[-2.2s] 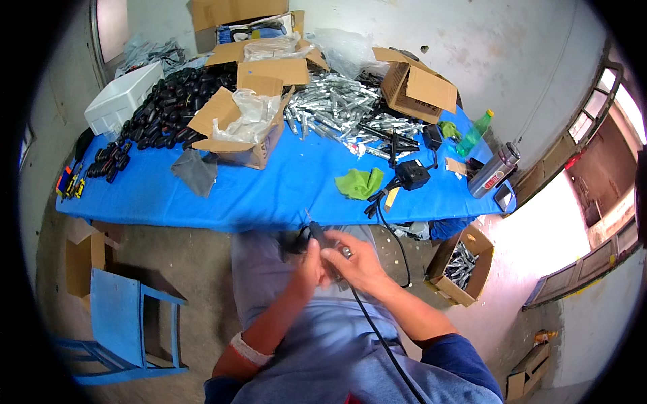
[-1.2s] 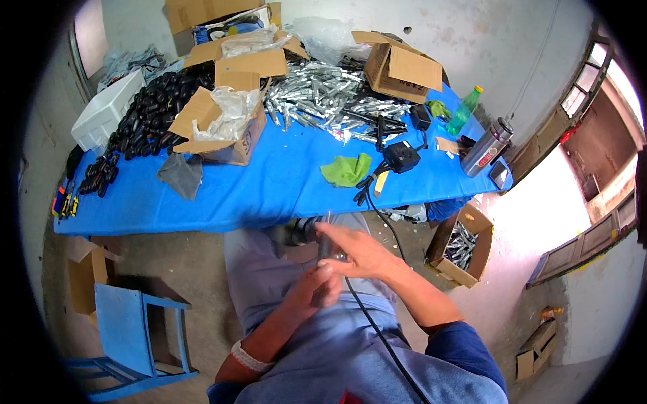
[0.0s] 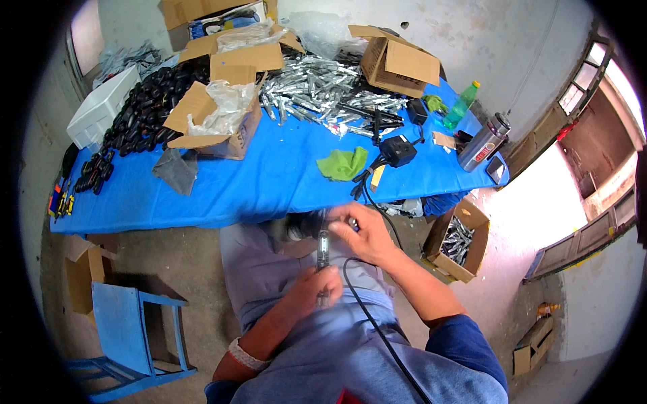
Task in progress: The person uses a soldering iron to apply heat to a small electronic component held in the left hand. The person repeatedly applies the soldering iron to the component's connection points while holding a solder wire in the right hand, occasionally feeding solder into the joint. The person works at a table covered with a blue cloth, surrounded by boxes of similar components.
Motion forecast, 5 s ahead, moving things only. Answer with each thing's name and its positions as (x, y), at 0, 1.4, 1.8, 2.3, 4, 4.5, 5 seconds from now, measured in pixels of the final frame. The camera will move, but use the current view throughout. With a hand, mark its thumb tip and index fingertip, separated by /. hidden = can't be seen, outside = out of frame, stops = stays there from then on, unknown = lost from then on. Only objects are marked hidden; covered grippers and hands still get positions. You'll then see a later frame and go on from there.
corded soldering iron with thin metal tip: (323, 249) (321, 249) (295, 231) (303, 224) (314, 208) stops
black tubular sleeve cover: (326, 215) (439, 126) (454, 12) hidden hidden hidden hidden
blue-handled screwdriver: (353, 224) (454, 156) (466, 32) (448, 117) (346, 161) stops
left hand: (332, 268)/(327, 286) (329, 267)/(323, 282) (308, 246)/(309, 262) (308, 236)/(309, 252) (319, 218)/(324, 240) stops
right hand: (332, 228)/(333, 217) (445, 139)/(448, 132) (458, 19)/(459, 15) (477, 88)/(462, 89) (384, 130)/(369, 149) (381, 132)/(367, 150) (378, 130)/(364, 150)

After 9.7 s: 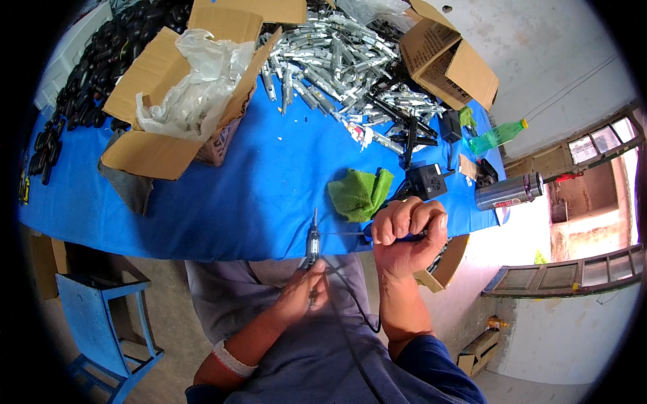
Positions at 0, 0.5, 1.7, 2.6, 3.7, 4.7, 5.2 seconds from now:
blue-handled screwdriver: (380, 235) (380, 234) (378, 235) (378, 235) (377, 231) (370, 209) (368, 206)
right hand: (447, 215)/(416, 231) (445, 214)/(415, 230) (445, 215)/(414, 231) (446, 214)/(414, 230) (438, 204)/(405, 222) (393, 176)/(370, 198) (402, 177)/(363, 196)

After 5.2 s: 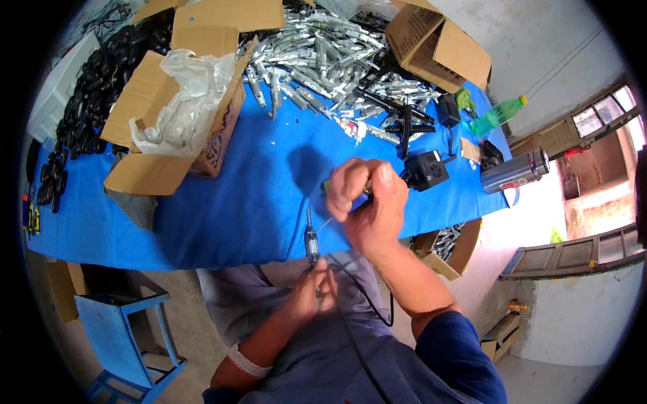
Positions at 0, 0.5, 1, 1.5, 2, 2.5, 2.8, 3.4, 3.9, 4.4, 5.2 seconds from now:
right hand: (385, 170)/(350, 192) (381, 171)/(364, 170) (378, 163)/(357, 154) (345, 178)/(357, 162) (364, 173)/(353, 164) (359, 196)/(353, 175) (356, 198)/(355, 175) (365, 186)/(362, 164) (370, 191)/(369, 171) (364, 196)/(368, 169) (368, 203)/(363, 181)

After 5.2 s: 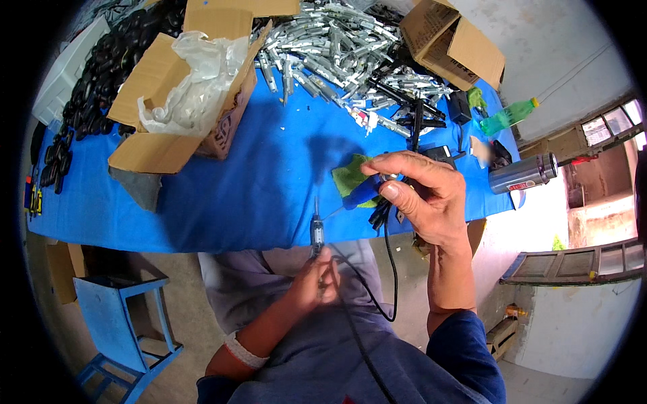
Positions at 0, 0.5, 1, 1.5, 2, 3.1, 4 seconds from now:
right hand: (379, 191)/(375, 168) (388, 175)/(394, 148) (374, 182)/(387, 160) (380, 188)/(380, 165) (384, 175)/(385, 158) (383, 175)/(393, 157) (388, 178)/(393, 156)

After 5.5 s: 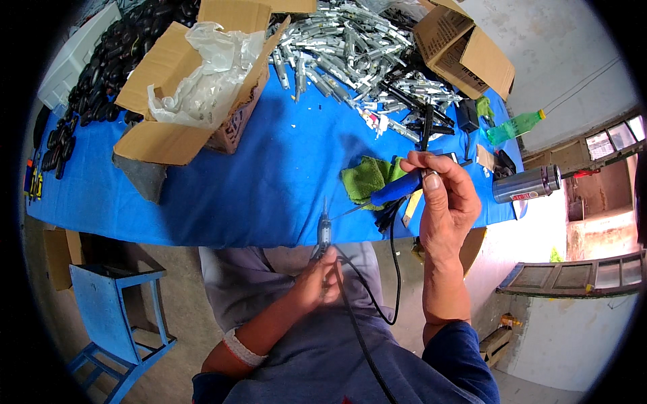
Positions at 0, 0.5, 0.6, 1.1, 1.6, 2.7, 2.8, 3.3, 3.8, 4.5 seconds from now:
blue-handled screwdriver: (392, 190) (423, 189) (422, 187) (350, 214) (346, 216) (346, 217) (346, 217) (339, 128) (305, 68) (388, 212)
right hand: (430, 179)/(426, 156) (452, 152)/(443, 140) (439, 150)/(430, 141) (332, 219)/(340, 218) (335, 219)/(341, 219) (335, 219)/(340, 217) (336, 220)/(339, 217) (310, 121)/(318, 129) outside/(265, 7) (480, 183)/(423, 201)

